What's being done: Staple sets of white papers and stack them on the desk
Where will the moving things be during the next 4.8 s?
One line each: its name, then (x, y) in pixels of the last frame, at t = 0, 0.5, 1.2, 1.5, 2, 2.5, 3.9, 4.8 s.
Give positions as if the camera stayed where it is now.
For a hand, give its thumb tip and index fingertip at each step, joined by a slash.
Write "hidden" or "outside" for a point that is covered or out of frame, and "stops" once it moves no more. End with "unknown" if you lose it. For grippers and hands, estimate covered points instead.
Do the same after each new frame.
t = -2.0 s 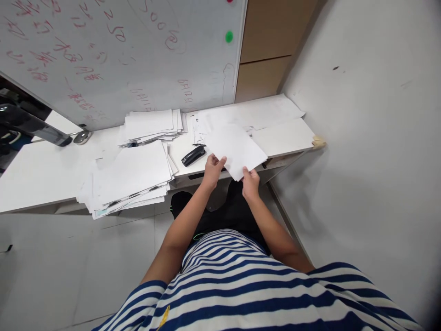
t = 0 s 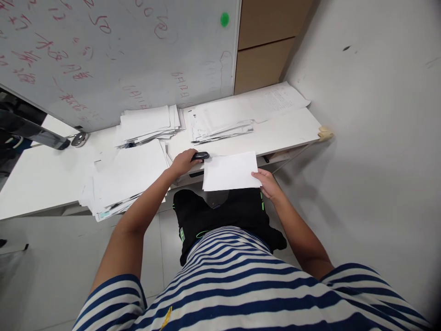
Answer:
set of blank white papers: (232, 171) (228, 168) (227, 173) (229, 172) (230, 173) (228, 173) (243, 166) hidden
right hand: (250, 173)/(248, 172) (246, 171)/(244, 170) (245, 176)/(243, 178) (247, 175)/(244, 179) (247, 176)/(244, 176) (246, 175)/(243, 176) (268, 166)/(267, 165) unknown

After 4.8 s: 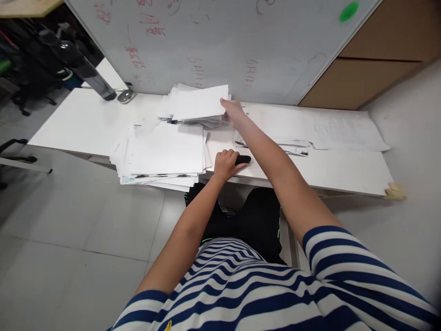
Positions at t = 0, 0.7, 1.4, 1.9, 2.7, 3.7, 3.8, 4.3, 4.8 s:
black stapler: (239, 159) (244, 158) (246, 159) (251, 166) hidden (280, 200) stops
set of white papers with printed box: (272, 127) (272, 127) (292, 112) (290, 127) (284, 160) (275, 155) (275, 150) (264, 155) (261, 152)
left hand: (247, 163)/(237, 157) (247, 162)/(236, 156) (247, 162)/(236, 154) (245, 154)/(235, 140) (255, 165)/(245, 171) (268, 151)/(265, 143) (265, 152)/(262, 145) (257, 158)/(254, 152) (256, 160)/(253, 157)

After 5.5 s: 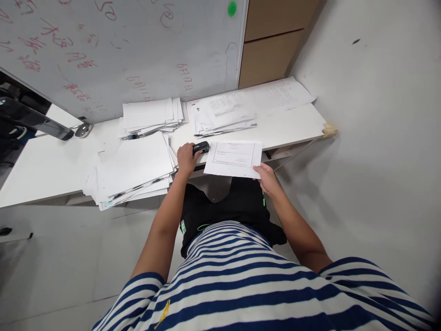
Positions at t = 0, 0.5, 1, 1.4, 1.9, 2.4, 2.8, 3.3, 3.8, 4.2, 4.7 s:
black stapler: (198, 148) (200, 149) (204, 146) (206, 145) (202, 147) (204, 148) (201, 148) (201, 148) (201, 148) (200, 148) (196, 148)
set of white papers with printed box: (234, 158) (228, 163) (229, 164) (229, 164) (228, 163) (227, 165) (244, 158) (246, 161) (242, 163) (240, 157) (201, 118)
left hand: (200, 151)/(196, 146) (202, 154)/(199, 148) (209, 134)/(208, 140) (209, 137)/(208, 140) (211, 140)/(212, 141) (198, 133)/(202, 137) (206, 149)/(199, 147) stops
right hand: (252, 166)/(250, 166) (247, 167)/(245, 168) (247, 164)/(244, 167) (246, 164)/(243, 169) (246, 164)/(243, 169) (244, 164)/(244, 169) (264, 157)/(262, 160) (268, 160)/(265, 161) (264, 160)/(262, 164) (261, 159)/(258, 160) (225, 123)/(224, 127)

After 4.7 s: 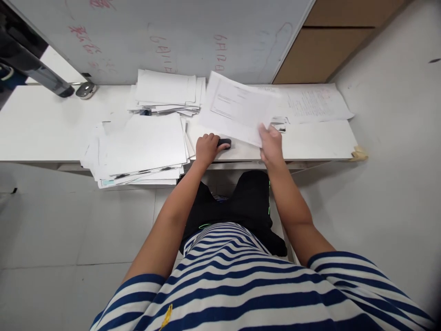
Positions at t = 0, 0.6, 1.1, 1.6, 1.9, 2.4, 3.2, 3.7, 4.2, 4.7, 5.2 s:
set of white papers with printed box: (238, 110) (164, 88) stops
set of white papers with blank back: (258, 96) (258, 96) (258, 96) (260, 101) (258, 106) (256, 106) (287, 133) (277, 175) (286, 161) (261, 150) (254, 137)
left hand: (228, 144)/(218, 142) (228, 145)/(217, 143) (228, 144)/(218, 142) (228, 142)/(217, 141) (227, 142)/(217, 141) (228, 142)/(217, 142) (223, 145)/(214, 129) (238, 158)/(232, 151) (243, 140)/(239, 134) (236, 140)/(233, 140) (234, 145)/(231, 144)
right hand: (260, 121)/(254, 125) (205, 90)/(208, 87) (246, 115)/(253, 108) (257, 117)/(264, 100) (255, 118)/(259, 104) (251, 114)/(252, 111) (290, 125)/(278, 124) (279, 157)/(262, 150) (271, 143)/(266, 135) (260, 145)/(256, 139) (260, 151)/(263, 144)

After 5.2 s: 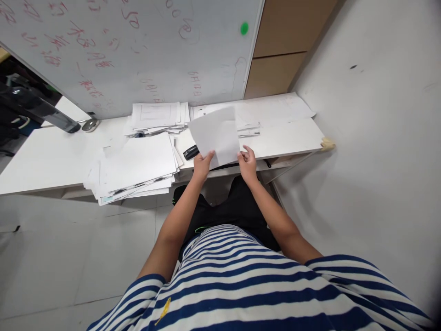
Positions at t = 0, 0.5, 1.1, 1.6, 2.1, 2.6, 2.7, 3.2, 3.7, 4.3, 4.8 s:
black stapler: (192, 152) (192, 152) (200, 146) (200, 151) (201, 153) (204, 151) (205, 152) (205, 151) (201, 152) (200, 151) (199, 156)
set of white papers with blank back: (216, 137) (223, 154) (241, 166) (232, 166) (225, 165) (225, 167) (225, 167) (224, 167) (238, 164) (240, 165) (197, 137)
left hand: (214, 150)/(213, 150) (223, 160)/(221, 161) (204, 149)/(199, 143) (204, 155)/(202, 149) (206, 157)/(203, 150) (209, 140)/(204, 147) (210, 142)/(205, 148) (205, 135)/(200, 143) (207, 154)/(200, 150) stops
right hand: (238, 153)/(241, 147) (237, 167)/(234, 168) (258, 174)/(256, 173) (250, 172)/(249, 171) (244, 165)/(242, 165) (243, 167)/(242, 168) (244, 167)/(242, 168) (242, 166)/(239, 168) (254, 162)/(254, 162) (259, 166)/(258, 165) (216, 132)/(217, 135)

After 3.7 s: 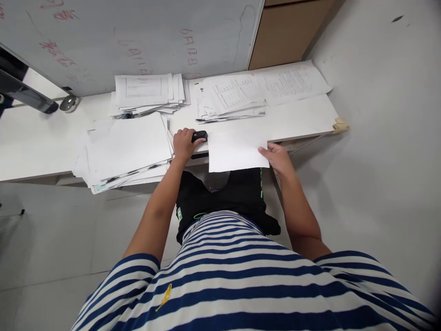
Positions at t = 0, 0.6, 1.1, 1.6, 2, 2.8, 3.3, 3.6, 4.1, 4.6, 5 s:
black stapler: (196, 136) (196, 136) (197, 141) (195, 138) (195, 136) (195, 135) (195, 136) (192, 134) (189, 137) (185, 139) (182, 140)
set of white papers with blank back: (238, 150) (240, 151) (192, 118) (148, 91) stops
set of loose white papers: (234, 94) (234, 94) (234, 94) (234, 94) (234, 94) (231, 94) (227, 96) (223, 88) (218, 111) (220, 116) (222, 114)
left hand: (204, 139)/(195, 134) (203, 138)/(195, 134) (203, 140)/(196, 134) (204, 140)/(197, 136) (204, 139)/(195, 135) (204, 138)/(194, 134) (203, 137)/(194, 135) (201, 135)/(193, 132) (201, 133)/(188, 118) (202, 128)/(197, 130) (214, 133)/(209, 125)
right hand: (257, 148)/(256, 147) (261, 152)/(260, 151) (213, 111)/(214, 116) (181, 92)/(188, 85) (218, 105)/(228, 94) (235, 98)/(238, 87) (230, 99)/(235, 104) (228, 97)/(232, 100) (235, 107)/(235, 106) (243, 125)/(239, 121) (243, 128)/(239, 123)

